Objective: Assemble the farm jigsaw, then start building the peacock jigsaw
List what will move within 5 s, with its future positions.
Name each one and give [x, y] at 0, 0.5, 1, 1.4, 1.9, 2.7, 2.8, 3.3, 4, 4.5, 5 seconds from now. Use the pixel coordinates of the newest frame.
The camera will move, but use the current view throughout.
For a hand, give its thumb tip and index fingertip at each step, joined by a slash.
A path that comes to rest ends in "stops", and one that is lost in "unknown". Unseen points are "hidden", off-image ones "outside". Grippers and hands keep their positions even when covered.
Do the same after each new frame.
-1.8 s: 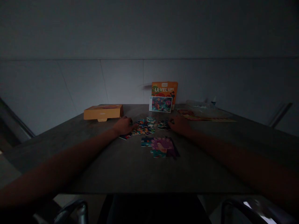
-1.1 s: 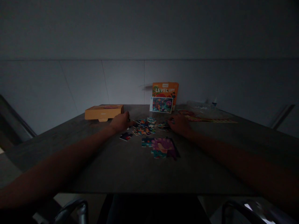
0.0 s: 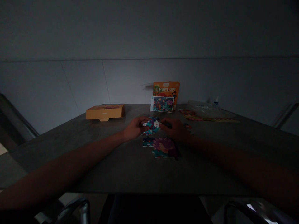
dark jigsaw piece with white flower: [156, 124] [158, 123] [165, 117] [164, 123] [160, 126] hidden hidden hidden hidden hidden hidden
left hand: [150, 128]/[152, 123] [151, 124]/[151, 123] [148, 120]/[146, 121] [151, 124]/[150, 124] [155, 130]/[157, 126] [137, 128]/[136, 124] [142, 130]/[141, 124] [144, 132]/[143, 131] [138, 132]/[139, 127] [137, 125]/[132, 119] [134, 125]/[133, 122]
right hand: [160, 125]/[160, 127] [159, 127]/[157, 120] [168, 120]/[166, 117] [164, 122]/[163, 121] [156, 130]/[158, 131] [171, 122]/[173, 119] [171, 122]/[172, 118] [164, 123]/[162, 122] [165, 124]/[162, 124] stops

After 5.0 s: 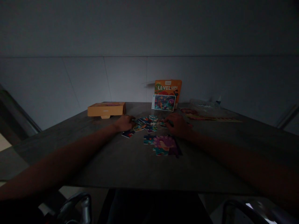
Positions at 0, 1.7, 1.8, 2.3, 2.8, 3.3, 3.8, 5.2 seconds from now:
left hand: [135, 123]/[134, 120] [144, 125]/[144, 120] [143, 125]/[143, 121] [138, 124]/[142, 121] [138, 123]/[141, 121] [144, 120]/[142, 113] [145, 121]/[147, 117] [146, 120]/[148, 119]
right hand: [166, 123]/[164, 123] [166, 123]/[164, 124] [166, 123]/[164, 124] [166, 123]/[164, 124] [166, 123]/[164, 124] [166, 123]/[164, 124] [166, 123]/[164, 123] [169, 117]/[166, 113]

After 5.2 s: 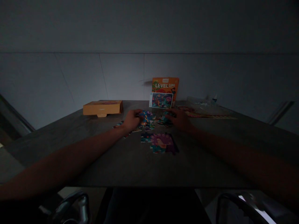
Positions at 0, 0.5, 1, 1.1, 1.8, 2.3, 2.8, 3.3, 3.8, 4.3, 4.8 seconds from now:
assembled peacock jigsaw section: [161, 142] [161, 142] [161, 142] [161, 142] [161, 142] [160, 147] [161, 150] stops
dark blue jigsaw piece: [147, 116] [138, 117] [149, 125] [151, 125] [155, 124] [155, 124] [155, 129] [154, 132] [154, 132] stops
left hand: [143, 118]/[146, 117] [137, 117]/[139, 110] [151, 124]/[153, 122] [150, 124]/[153, 122] [151, 142]/[150, 138] [150, 138]/[143, 136] [151, 132]/[154, 128] [151, 143]/[153, 132] [151, 144]/[156, 133] [151, 144]/[154, 139] [151, 144]/[151, 141]
right hand: [166, 115]/[164, 111] [168, 118]/[168, 115] [156, 124]/[154, 122] [157, 124]/[155, 123] [161, 123]/[155, 119] [161, 125]/[155, 121] [159, 130]/[155, 126] [158, 131]/[155, 128] [158, 131]/[156, 129] stops

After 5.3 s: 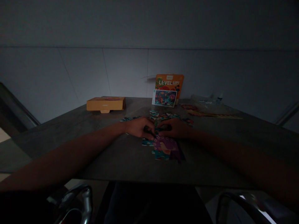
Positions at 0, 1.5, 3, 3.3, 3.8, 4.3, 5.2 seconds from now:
left hand: [154, 141]/[153, 138] [152, 140]/[158, 141] [147, 134]/[151, 139] [150, 139]/[155, 140] [151, 139]/[161, 133] [151, 139]/[159, 139] [153, 139]/[155, 137]
right hand: [159, 134]/[157, 129] [166, 126]/[166, 126] [163, 127]/[163, 126] [162, 128]/[163, 128] [162, 129]/[161, 129] [161, 129]/[160, 129] [163, 135]/[159, 135]

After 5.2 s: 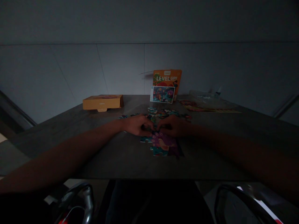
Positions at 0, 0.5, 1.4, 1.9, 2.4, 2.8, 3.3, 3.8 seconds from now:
teal jigsaw piece with orange patch: hidden hidden hidden hidden hidden [164, 113] [161, 110] [174, 113]
left hand: [151, 136]/[153, 133] [149, 132]/[152, 134] [149, 132]/[151, 135] [150, 132]/[151, 134] [149, 131]/[150, 133] [155, 121]/[154, 107] [149, 111]/[149, 109] [137, 110]/[132, 114]
right hand: [162, 131]/[158, 132] [167, 128]/[164, 133] [169, 115]/[169, 111] unknown

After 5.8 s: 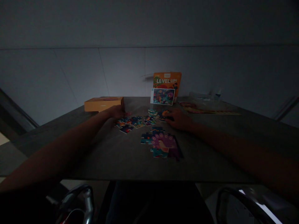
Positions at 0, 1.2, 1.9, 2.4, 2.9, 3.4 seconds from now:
left hand: [130, 116]/[123, 119] [130, 121]/[124, 121] [135, 117]/[134, 114] [150, 128]/[153, 119] stops
right hand: [166, 120]/[162, 116] [165, 118]/[163, 116] [166, 117]/[164, 114] [165, 118]/[160, 114] [181, 118]/[183, 117] [177, 119]/[177, 118]

